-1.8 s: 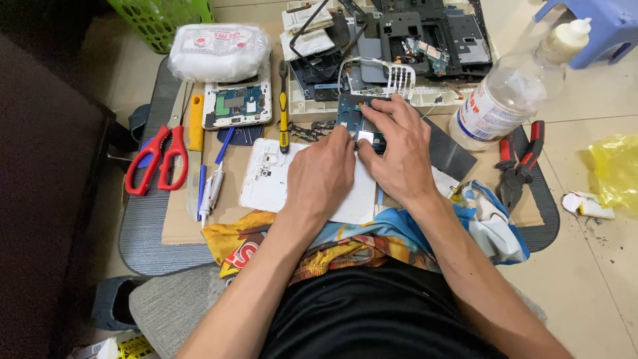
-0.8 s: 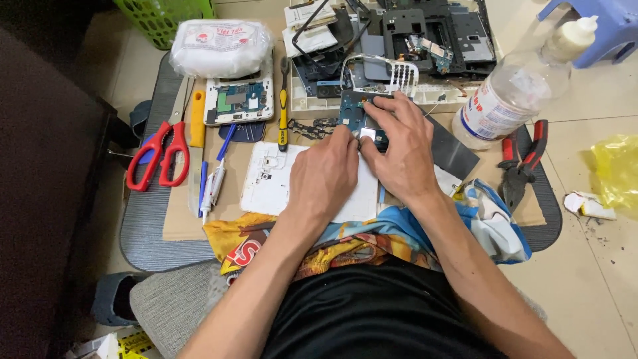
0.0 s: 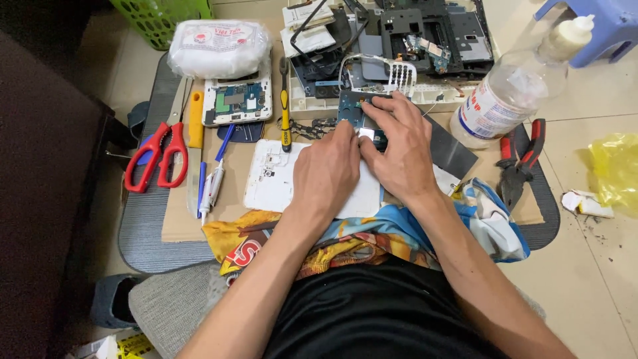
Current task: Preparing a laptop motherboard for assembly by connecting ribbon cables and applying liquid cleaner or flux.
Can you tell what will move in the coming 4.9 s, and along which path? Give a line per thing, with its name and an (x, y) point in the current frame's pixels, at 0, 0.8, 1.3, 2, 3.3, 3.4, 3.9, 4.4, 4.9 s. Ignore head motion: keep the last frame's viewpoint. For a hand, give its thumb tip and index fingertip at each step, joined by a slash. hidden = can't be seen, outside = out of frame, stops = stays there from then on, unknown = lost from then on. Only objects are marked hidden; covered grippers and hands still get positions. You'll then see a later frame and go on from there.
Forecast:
left hand: (350, 136)/(350, 146) (351, 137)/(350, 146) (348, 135)/(347, 144) (353, 139)/(350, 146) (355, 132)/(355, 136) (353, 131)/(353, 135) (362, 138)/(360, 139) (362, 142)/(362, 143) (331, 140)/(331, 144)
right hand: (363, 140)/(362, 105) (362, 141)/(361, 106) (362, 141)/(361, 107) (364, 139)/(362, 105) (368, 126)/(368, 121) (362, 127)/(368, 125) (371, 131)/(371, 129) (365, 139)/(363, 134) (349, 134)/(366, 103)

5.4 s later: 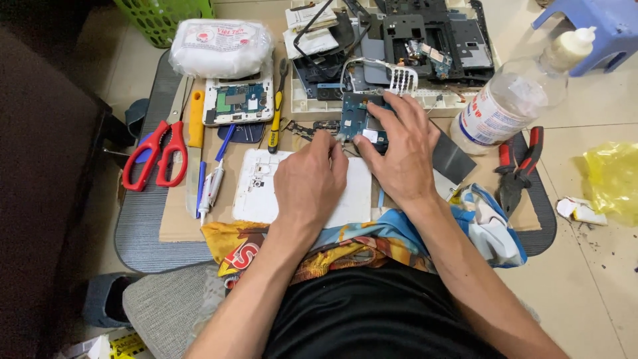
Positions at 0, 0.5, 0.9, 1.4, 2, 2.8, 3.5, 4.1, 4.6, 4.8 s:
left hand: (332, 144)/(333, 149) (341, 142)/(340, 149) (337, 141)/(338, 147) (341, 143)/(342, 150) (345, 140)/(342, 143) (346, 139)/(345, 143) (345, 134)/(345, 142) (350, 137)/(352, 146) (351, 139)/(351, 147) (355, 131)/(352, 138)
right hand: (356, 137)/(368, 106) (356, 137)/(367, 106) (360, 134)/(366, 106) (366, 130)/(367, 104) (366, 132)/(368, 106) (359, 135)/(358, 134) (363, 134)/(369, 107) stops

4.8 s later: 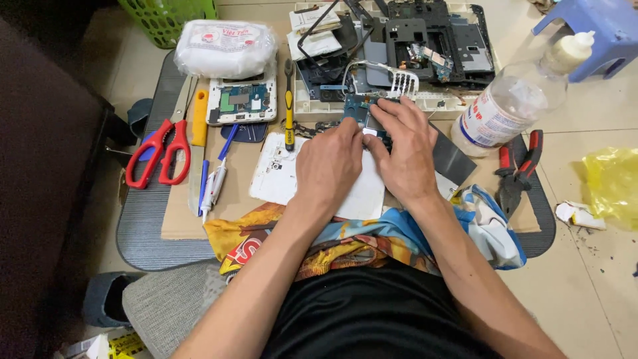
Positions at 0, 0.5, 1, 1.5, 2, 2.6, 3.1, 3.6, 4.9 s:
left hand: (356, 133)/(353, 139) (354, 139)/(353, 147) (358, 126)/(358, 133) (362, 129)/(356, 132) (368, 118)/(362, 120) (364, 121)/(360, 124) (366, 130)/(361, 132) (364, 126)/(358, 129) (338, 91)/(344, 87)
right hand: (366, 138)/(370, 109) (365, 136)/(372, 107) (368, 137)/(380, 92) (370, 138)/(381, 90) (373, 141)/(379, 92) (367, 140)/(378, 93) (375, 123)/(377, 99) (372, 124)/(372, 121) (386, 115)/(384, 113)

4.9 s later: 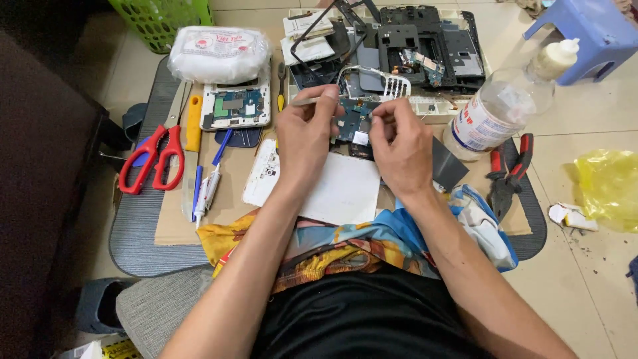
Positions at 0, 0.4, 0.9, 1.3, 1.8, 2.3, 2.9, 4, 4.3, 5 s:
blue circuit board: (358, 123) (366, 120) (366, 120) (366, 120) (366, 120) (373, 119) (373, 116) (380, 119) stops
metal tweezers: (309, 101) (345, 115) (343, 115) (337, 113) (339, 117) hidden hidden hidden hidden hidden
left hand: (331, 94)/(337, 90) (367, 110)/(363, 102) (363, 113)/(361, 111) (358, 110)/(356, 107) (359, 117)/(361, 111) (366, 120)/(369, 118) (362, 126)/(366, 127) (372, 116)/(369, 123) (374, 118)/(373, 125) (372, 116)/(372, 118)
right hand: (378, 118)/(376, 116) (377, 118)/(382, 97) (375, 119)/(379, 103) (373, 119)/(376, 109) (371, 119)/(377, 110) (366, 128)/(371, 109) (362, 124)/(371, 109) (367, 131)/(381, 103) (368, 133)/(378, 104) (368, 131)/(385, 105)

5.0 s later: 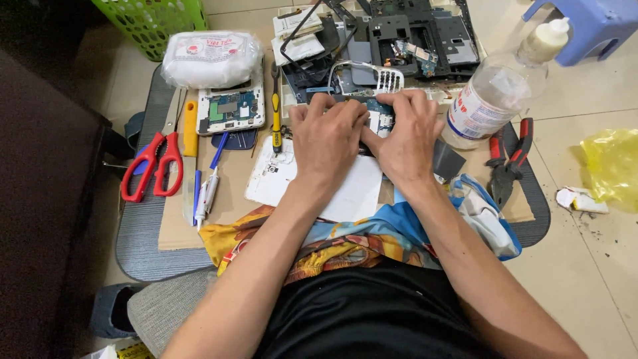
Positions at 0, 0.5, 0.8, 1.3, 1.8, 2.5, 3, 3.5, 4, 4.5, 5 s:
blue circuit board: (373, 115) (369, 116) (366, 116) (366, 113) (367, 113) (367, 115) (366, 114) (368, 113) (357, 108) stops
left hand: (364, 112)/(364, 113) (353, 111)/(351, 116) (354, 106)/(350, 110) (354, 106)/(353, 108) (358, 114)/(358, 114) (358, 111)/(354, 117) (359, 113)/(354, 118) (363, 115)/(358, 121) (369, 119)/(366, 118) stops
right hand: (362, 127)/(378, 100) (355, 127)/(376, 99) (354, 127)/(377, 101) (357, 127)/(378, 101) (359, 127)/(379, 100) (358, 127)/(379, 101) (359, 127)/(378, 101) (366, 129)/(378, 100) (368, 115)/(378, 113) (370, 118)/(374, 117) (367, 118)/(369, 115)

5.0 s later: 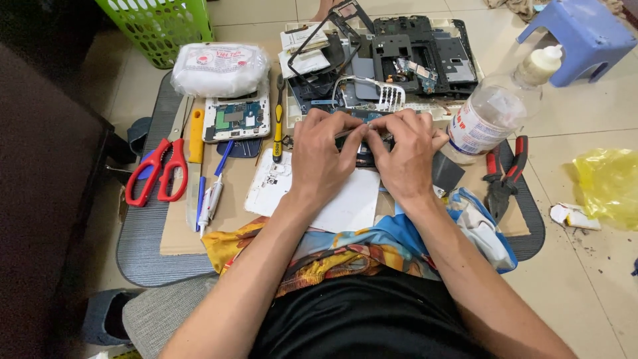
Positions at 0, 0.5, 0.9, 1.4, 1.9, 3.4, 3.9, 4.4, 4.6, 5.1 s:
clear plastic bottle with nozzle cap: (491, 113) (491, 113) (491, 113) (491, 113) (491, 113) (443, 112) (433, 119) stops
metal tweezers: (345, 133) (342, 131) (340, 130) (341, 131) (336, 128) (324, 121) stops
left hand: (364, 125)/(363, 129) (365, 125)/(360, 122) (362, 125)/(357, 124) (363, 128)/(358, 125) (354, 122)/(351, 125) (347, 115)/(336, 120) stops
right hand: (368, 130)/(370, 127) (371, 125)/(370, 122) (374, 126)/(372, 122) (372, 127)/(371, 125) (367, 128)/(368, 125) (430, 133)/(444, 81) (426, 143)/(428, 94) stops

